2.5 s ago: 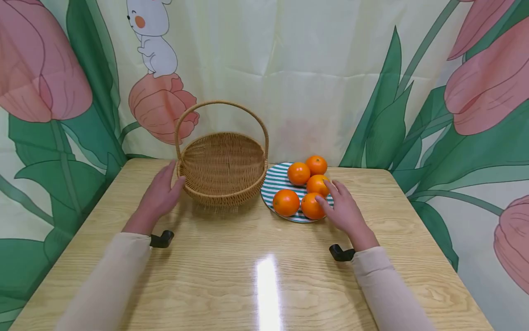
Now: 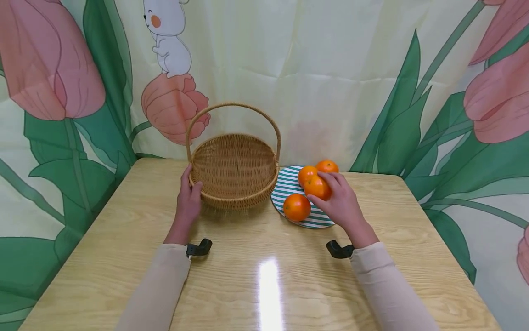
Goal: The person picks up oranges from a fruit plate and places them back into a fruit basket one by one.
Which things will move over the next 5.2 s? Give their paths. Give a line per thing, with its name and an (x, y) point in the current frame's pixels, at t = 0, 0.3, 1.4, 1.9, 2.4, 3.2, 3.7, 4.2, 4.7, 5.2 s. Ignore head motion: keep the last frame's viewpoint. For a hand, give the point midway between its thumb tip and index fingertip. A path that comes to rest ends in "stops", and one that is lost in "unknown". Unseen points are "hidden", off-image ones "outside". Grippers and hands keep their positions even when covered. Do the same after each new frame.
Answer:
orange: (317, 188) (313, 185) (293, 171) (281, 168) (266, 169) (252, 177) (247, 182) (242, 189) (238, 190) (229, 187)
right hand: (316, 186) (312, 183) (291, 169) (278, 166) (264, 166) (250, 174) (244, 180) (239, 185) (241, 186) (261, 176)

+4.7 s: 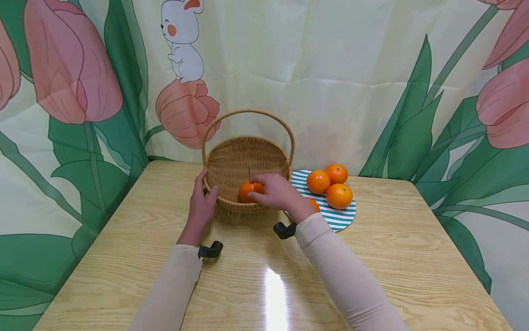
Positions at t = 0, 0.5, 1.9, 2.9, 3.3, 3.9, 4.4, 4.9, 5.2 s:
orange: (250, 192) (239, 192) stops
orange: (307, 211) (307, 211) (306, 212) (308, 200) (306, 193) (297, 183) (282, 175) (272, 176) (267, 181)
right hand: (251, 189) (271, 179) (301, 211) (303, 198) (301, 192) (292, 182) (278, 174) (267, 173) (262, 179)

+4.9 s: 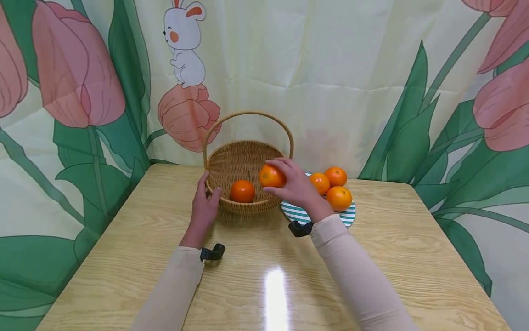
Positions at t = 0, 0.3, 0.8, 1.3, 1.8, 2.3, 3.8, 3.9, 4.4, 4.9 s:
orange: (273, 177) (268, 182) (263, 189) (263, 191) (255, 183) stops
right hand: (267, 175) (263, 181) (262, 190) (260, 190) (274, 179) (304, 180) (334, 195) stops

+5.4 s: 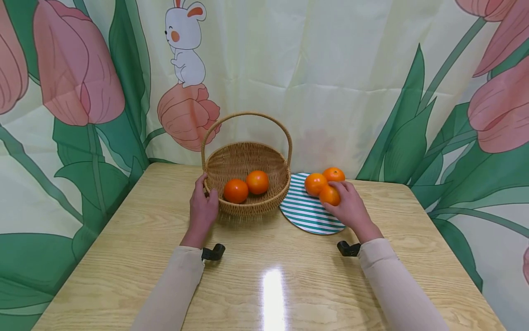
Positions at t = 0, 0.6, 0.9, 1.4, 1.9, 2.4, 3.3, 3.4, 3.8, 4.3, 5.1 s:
orange: (331, 195) (326, 186) (320, 181) (310, 173) (302, 169) (295, 167) (280, 170) (278, 170) (273, 174) (267, 182) (258, 193)
right hand: (329, 194) (325, 186) (318, 182) (309, 173) (301, 170) (292, 168) (278, 171) (275, 171) (271, 175) (264, 181) (263, 186)

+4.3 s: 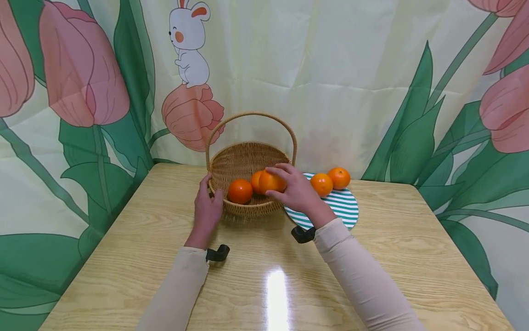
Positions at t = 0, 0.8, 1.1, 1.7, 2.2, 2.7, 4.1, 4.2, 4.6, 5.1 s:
orange: (272, 183) (263, 194) (264, 190) (259, 196) stops
right hand: (269, 182) (268, 187) (272, 186) (292, 178) (302, 176) (309, 179) (318, 187) (318, 188) (315, 191) (313, 185)

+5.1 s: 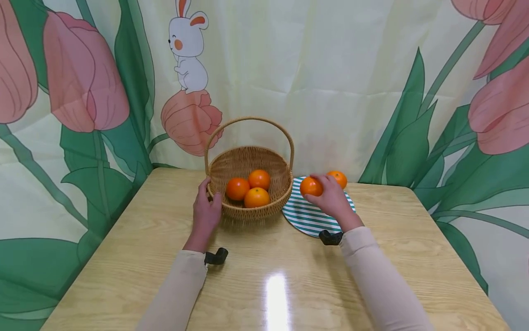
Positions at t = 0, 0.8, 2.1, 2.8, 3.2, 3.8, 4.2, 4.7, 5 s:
orange: (312, 188) (308, 173) (280, 173) (275, 179) (275, 183) stops
right hand: (310, 187) (308, 170) (277, 172) (273, 179) (280, 176) (299, 174) (307, 173) (316, 177) (319, 177)

